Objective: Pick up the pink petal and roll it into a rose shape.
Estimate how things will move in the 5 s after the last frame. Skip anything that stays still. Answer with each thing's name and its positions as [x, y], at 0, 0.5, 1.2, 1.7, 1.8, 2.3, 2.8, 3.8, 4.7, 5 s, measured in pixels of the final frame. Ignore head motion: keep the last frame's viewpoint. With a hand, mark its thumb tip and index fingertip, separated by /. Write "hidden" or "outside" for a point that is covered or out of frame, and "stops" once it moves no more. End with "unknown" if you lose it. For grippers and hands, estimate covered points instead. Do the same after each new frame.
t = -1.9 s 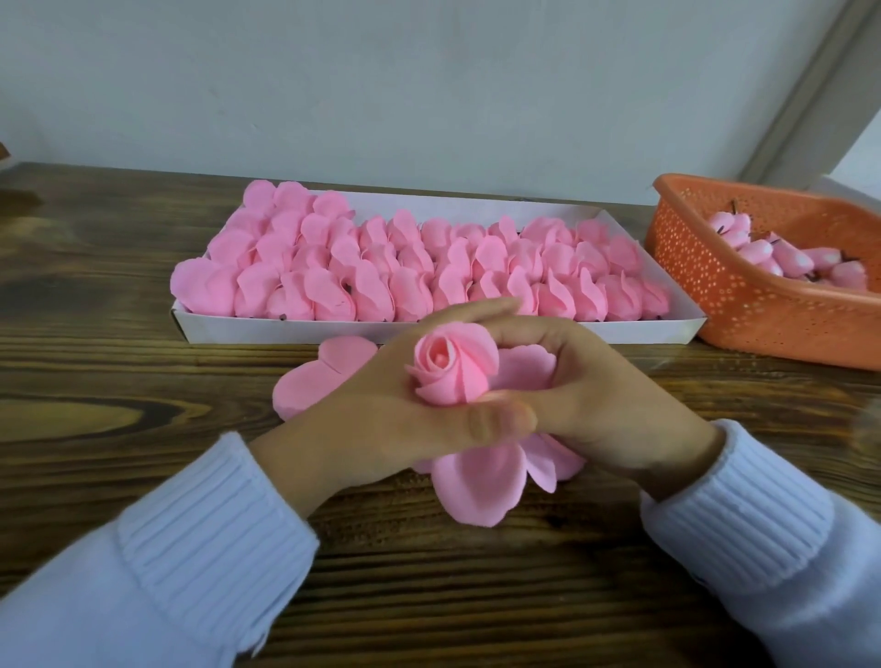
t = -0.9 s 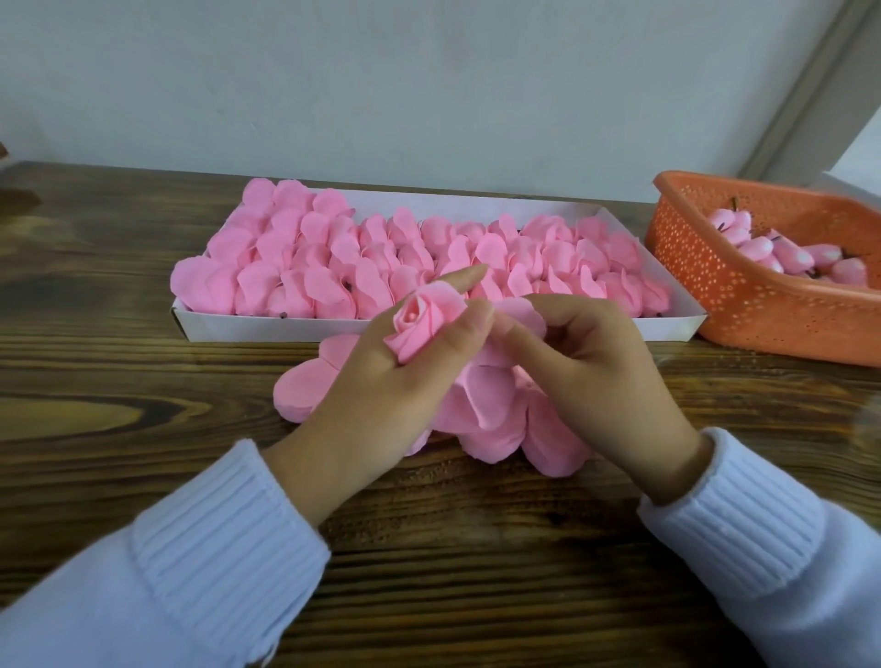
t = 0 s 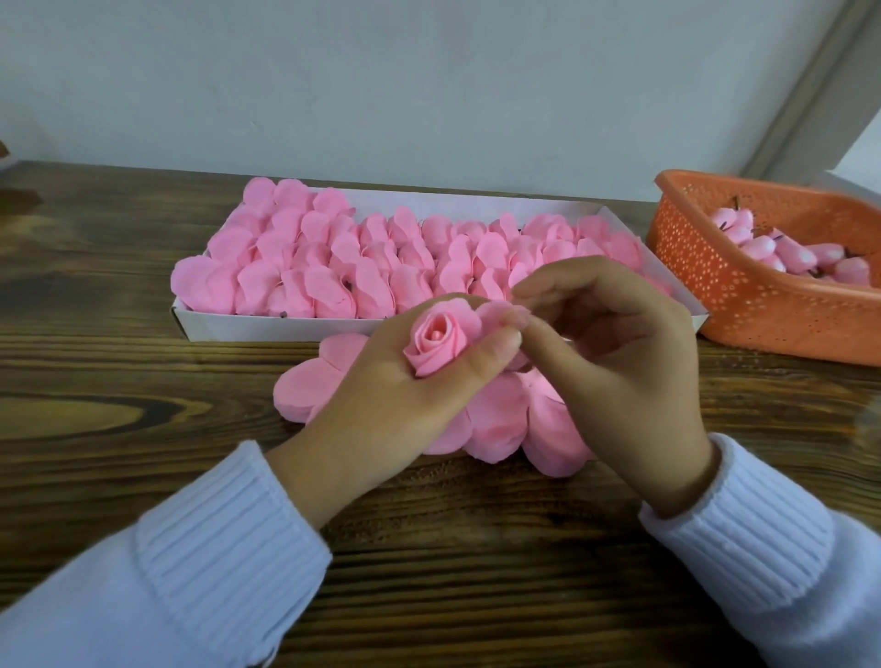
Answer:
pink foam rose: [449, 339] [441, 332] [457, 349] [422, 321] [423, 318] [457, 325] [457, 354] [437, 325] [426, 319] [440, 327]
left hand: [523, 334]/[536, 321] [515, 316]/[523, 272] [537, 359]/[553, 303] [517, 290]/[510, 321] [481, 283]/[492, 339] [533, 353]/[535, 346] [559, 372]/[568, 337] [489, 301]/[505, 312] [504, 298]/[496, 350] [540, 348]/[514, 362]
right hand: [498, 310]/[510, 289] [507, 308]/[514, 278] [510, 306]/[519, 277] [498, 335]/[512, 263] [455, 370]/[478, 277] [466, 358]/[463, 287] [472, 380]/[443, 307] [511, 304]/[526, 276] [474, 371]/[476, 320] [463, 371]/[477, 318]

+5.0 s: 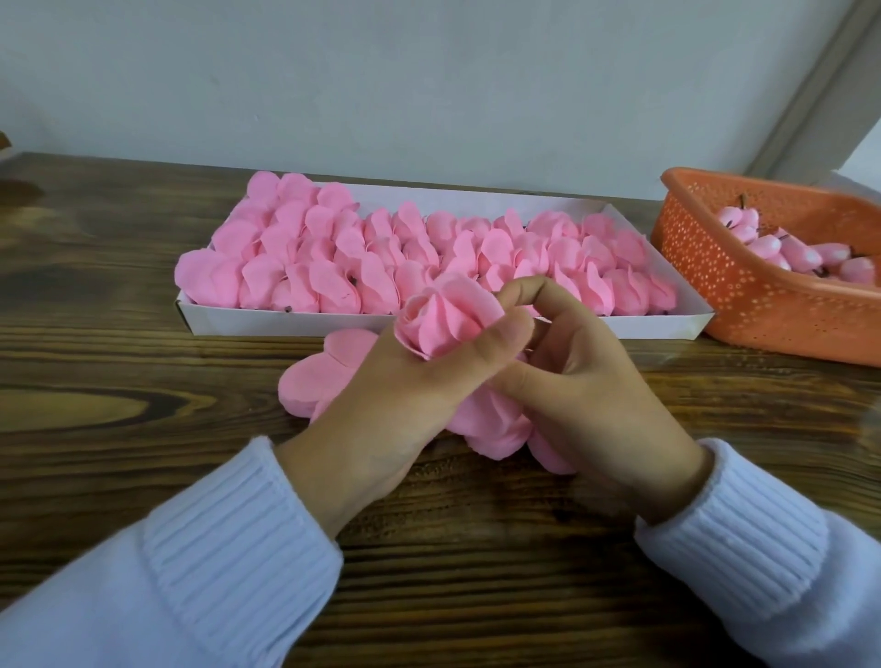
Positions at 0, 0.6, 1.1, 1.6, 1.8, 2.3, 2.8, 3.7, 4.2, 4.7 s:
pink foam rose: [449, 322] [467, 346] [436, 312] [461, 332] [467, 339] [434, 300] [464, 314] [445, 312] [478, 345] [468, 348]
left hand: [551, 345]/[524, 358] [562, 410]/[584, 352] [526, 307]/[526, 272] [544, 358]/[522, 404] [551, 367]/[536, 402] [536, 300]/[518, 303] [554, 360]/[546, 345] [536, 314]/[532, 322] [558, 386]/[543, 365] [511, 397]/[533, 351]
right hand: [471, 367]/[485, 314] [485, 364]/[437, 328] [493, 348]/[492, 306] [517, 310]/[547, 275] [517, 309]/[547, 277] [474, 361]/[472, 266] [481, 343]/[448, 295] [517, 306]/[549, 262] [517, 313]/[569, 253] [486, 360]/[451, 316]

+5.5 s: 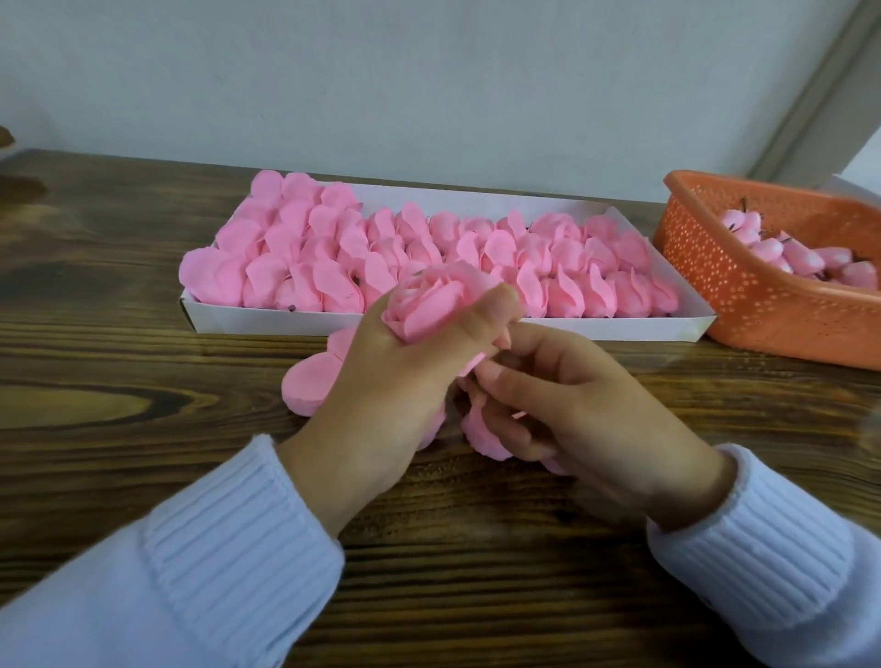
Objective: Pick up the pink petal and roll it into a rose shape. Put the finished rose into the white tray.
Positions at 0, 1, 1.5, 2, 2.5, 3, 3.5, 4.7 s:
pink foam rose: [438, 306] [439, 316] [454, 324] [435, 325] [445, 330] [460, 326] [514, 306] [309, 97]
left hand: [536, 311]/[506, 337] [548, 330]/[532, 344] [560, 349]/[550, 349] [543, 324]/[523, 355] [542, 311]/[535, 341] [537, 308]/[548, 336] [527, 317]/[544, 286] [318, 85]/[320, 45]
right hand: [473, 363]/[478, 393] [479, 353]/[451, 339] [479, 338]/[454, 364] [478, 356]/[425, 325] [475, 352]/[442, 363] [483, 335]/[457, 370] [529, 298]/[515, 354] [496, 339]/[446, 359]

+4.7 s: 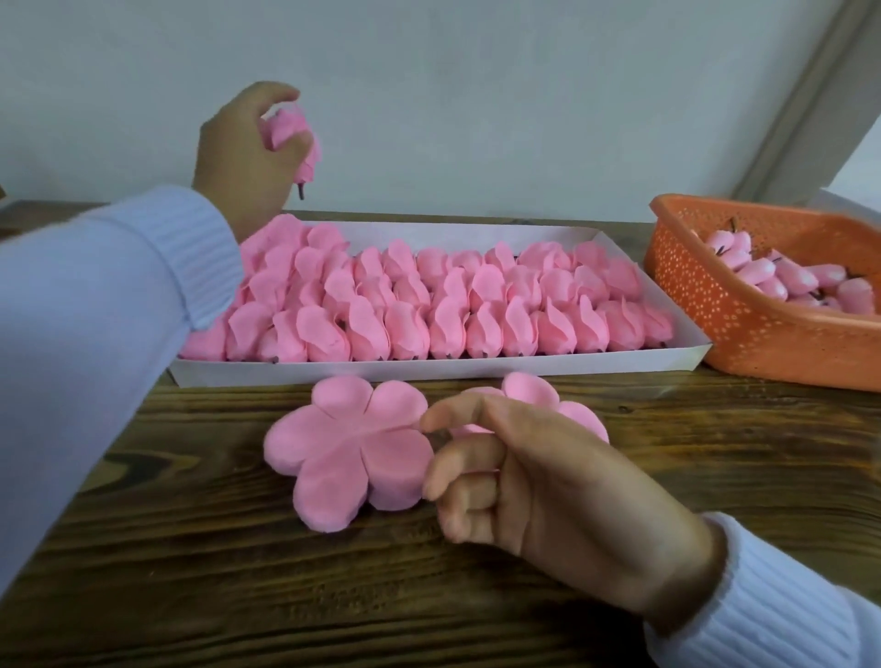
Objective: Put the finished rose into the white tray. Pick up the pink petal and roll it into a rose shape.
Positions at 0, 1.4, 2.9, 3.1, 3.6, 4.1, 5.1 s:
pink foam rose: [290, 143] hidden [344, 244] stops
pink five-lobed petal sheet: [537, 405] [537, 405] [537, 405] [537, 405] [537, 405] [537, 405] [507, 406]
left hand: [296, 135]/[298, 96] [356, 233]/[334, 248] [453, 303]/[462, 296] [475, 401]/[469, 388] [476, 404]/[484, 388] unknown
right hand: [476, 400]/[425, 424] [441, 437]/[401, 443] [419, 506]/[384, 516] [442, 588]/[382, 579] [722, 207]/[713, 201] unknown

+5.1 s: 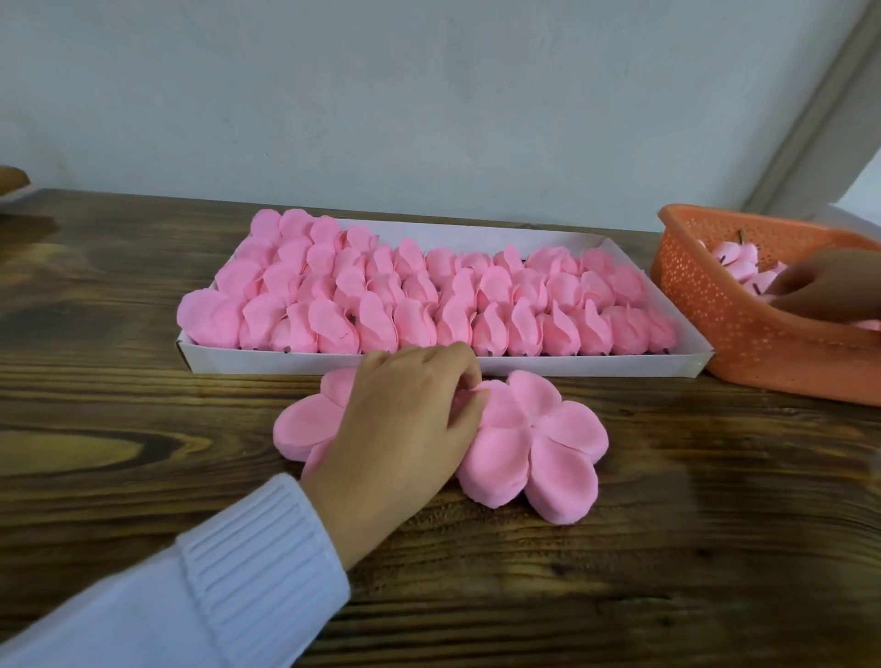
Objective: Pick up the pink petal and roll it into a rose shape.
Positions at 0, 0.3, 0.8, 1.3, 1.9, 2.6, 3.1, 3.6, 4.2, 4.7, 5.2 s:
pink five-lobed petal sheet: [510, 408] [501, 401] [469, 357] [476, 367] [486, 383] [498, 377] [518, 400] [512, 412] [498, 397] [510, 396] [487, 426]
pink bud with stem: hidden [762, 212] [550, 355] [537, 363] [516, 370] [467, 385] [476, 389] [485, 405] [469, 382] [494, 371] [463, 382]

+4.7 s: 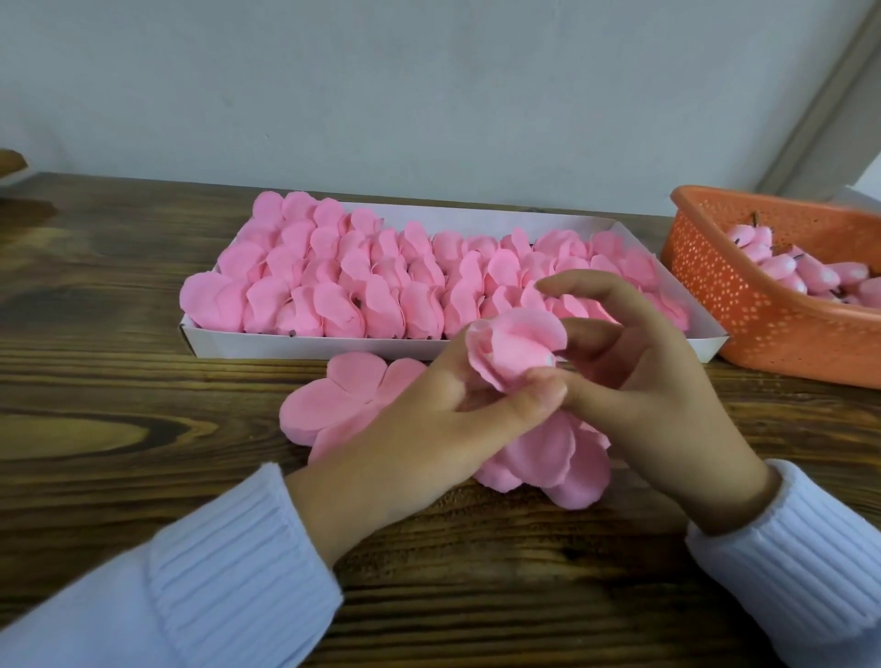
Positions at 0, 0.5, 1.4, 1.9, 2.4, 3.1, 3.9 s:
pink five-lobed petal sheet: [523, 379] [499, 410] [484, 387] [492, 397] [495, 389] [520, 400] [484, 357]
pink bud with stem: [507, 353] [474, 365] [440, 347] [452, 362] [464, 354] [480, 369] [442, 340]
left hand: [558, 384]/[556, 347] [539, 348]/[554, 352] [496, 323]/[531, 318] [518, 329]/[544, 387] [545, 332]/[557, 372] [569, 410]/[600, 385] [512, 330]/[529, 294]
right hand: [522, 371]/[530, 284] [482, 411]/[493, 315] [526, 346]/[541, 359] [528, 357]/[530, 320] [491, 397]/[514, 316] [510, 427]/[475, 325] [538, 354]/[544, 346]

